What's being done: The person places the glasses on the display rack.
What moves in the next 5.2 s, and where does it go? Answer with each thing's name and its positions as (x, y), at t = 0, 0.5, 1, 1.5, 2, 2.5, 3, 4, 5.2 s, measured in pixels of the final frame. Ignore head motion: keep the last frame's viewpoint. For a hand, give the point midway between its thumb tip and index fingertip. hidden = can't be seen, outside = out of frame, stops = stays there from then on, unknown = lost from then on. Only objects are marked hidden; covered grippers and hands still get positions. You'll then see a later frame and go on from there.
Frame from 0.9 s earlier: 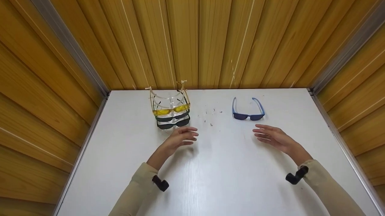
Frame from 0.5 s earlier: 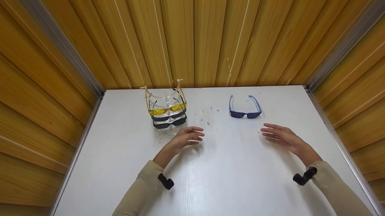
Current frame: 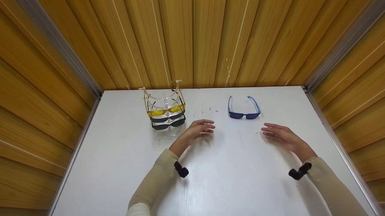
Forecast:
blue-framed sunglasses: (244, 115) (244, 115) (244, 115) (244, 115) (241, 116) (228, 119) (220, 128) (213, 155) (214, 154)
left hand: (215, 127) (220, 118) (224, 110) (232, 110) (230, 111) (216, 112) (207, 122) (198, 148) (199, 143)
right hand: (270, 128) (270, 121) (268, 115) (263, 113) (260, 114) (246, 116) (239, 125) (234, 147) (234, 145)

